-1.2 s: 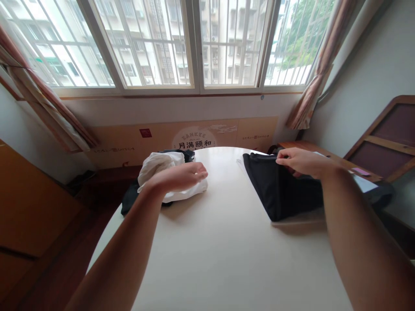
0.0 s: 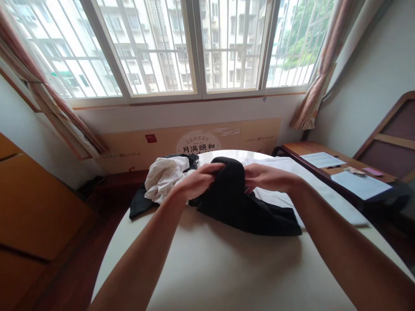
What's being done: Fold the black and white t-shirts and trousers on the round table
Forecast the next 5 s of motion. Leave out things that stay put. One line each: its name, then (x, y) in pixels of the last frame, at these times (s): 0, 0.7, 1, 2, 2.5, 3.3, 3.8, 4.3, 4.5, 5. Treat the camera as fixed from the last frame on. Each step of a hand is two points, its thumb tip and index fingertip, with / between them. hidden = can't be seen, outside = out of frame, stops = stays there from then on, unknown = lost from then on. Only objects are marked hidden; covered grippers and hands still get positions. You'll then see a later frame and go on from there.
black trousers: (237, 200) (241, 192) (239, 187) (232, 206) (180, 156) (189, 178) (179, 170) (184, 170) (181, 167) (186, 172)
right hand: (238, 188)/(236, 191) (240, 171)/(235, 171) (241, 175)/(252, 179) (238, 159)/(235, 155) (258, 144)/(254, 147) (275, 189)/(287, 193) (281, 196)/(287, 196) (283, 196)/(286, 195) (285, 195)/(286, 195) (283, 184)/(285, 185)

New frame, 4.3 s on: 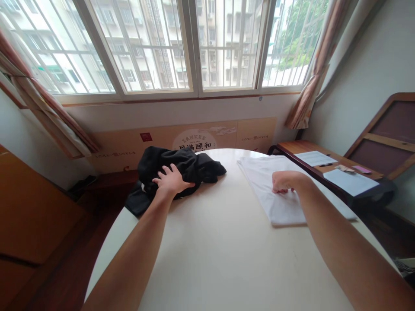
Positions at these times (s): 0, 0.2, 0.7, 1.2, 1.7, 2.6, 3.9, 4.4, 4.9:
black trousers: (180, 168) (176, 165) (214, 158) stops
white t-shirt: (285, 192) (286, 191) (280, 189) (279, 189) (272, 186) (267, 190) (252, 201) (224, 205) (206, 191)
black t-shirt: (138, 200) (138, 200) (138, 200) (150, 200) stops
left hand: (195, 184)/(171, 164) (196, 175)/(170, 164) (169, 154)/(143, 153) (164, 171)/(159, 170) (155, 148)/(137, 149) (221, 148)/(217, 160) (189, 166)/(179, 171) (211, 183)/(205, 185) (178, 168)/(176, 167)
right hand: (277, 193)/(279, 193) (279, 192)/(280, 192) (277, 182)/(279, 183) (278, 186)/(278, 187) (265, 160)/(273, 161) (274, 134)/(277, 138) unknown

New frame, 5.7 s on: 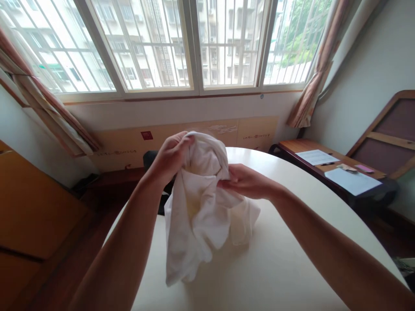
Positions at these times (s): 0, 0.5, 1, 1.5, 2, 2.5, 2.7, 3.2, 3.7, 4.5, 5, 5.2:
white t-shirt: (202, 203) (182, 178) (177, 180) (173, 181) stops
right hand: (221, 187)/(214, 177) (238, 146)/(230, 147) (229, 171)/(228, 174) (241, 197)/(238, 199) (245, 223)/(250, 231) stops

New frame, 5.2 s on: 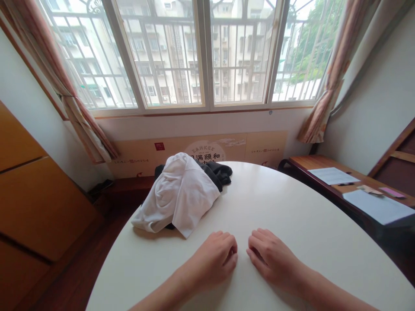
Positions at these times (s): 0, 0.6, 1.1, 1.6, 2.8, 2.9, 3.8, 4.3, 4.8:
left hand: (234, 257)/(234, 258) (238, 265)/(243, 255) (255, 304)/(247, 239) (256, 307)/(247, 238) (255, 302)/(246, 239) stops
right hand: (250, 249)/(254, 258) (251, 249)/(246, 251) (254, 303)/(241, 240) (253, 305)/(240, 239) (251, 297)/(240, 240) (251, 296)/(240, 239) (253, 295)/(240, 240) (253, 296)/(240, 240) (254, 280)/(242, 248)

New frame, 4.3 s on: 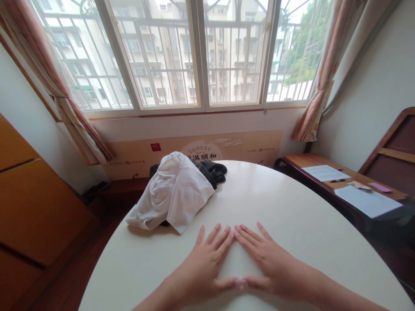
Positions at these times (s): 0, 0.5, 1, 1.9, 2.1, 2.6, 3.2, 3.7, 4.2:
white t-shirt: (174, 193) (174, 193) (174, 193) (221, 250) (235, 261) (229, 221) (258, 218) (242, 221) (217, 268)
right hand: (242, 285)/(231, 233) (243, 270)/(233, 241) (251, 234)/(255, 250) (251, 234)/(249, 237) (257, 221)/(264, 223) (270, 221)/(272, 221) (309, 196)/(293, 192) (275, 214)/(276, 212) unknown

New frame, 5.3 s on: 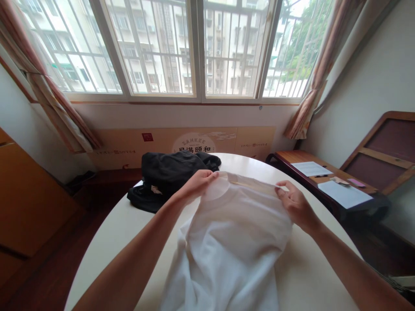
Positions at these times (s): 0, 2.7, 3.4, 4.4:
white t-shirt: (230, 242) (212, 209) (202, 209) (224, 205)
left hand: (224, 174)/(215, 185) (175, 158)/(167, 165) (167, 150)/(163, 151) (209, 230)/(210, 211)

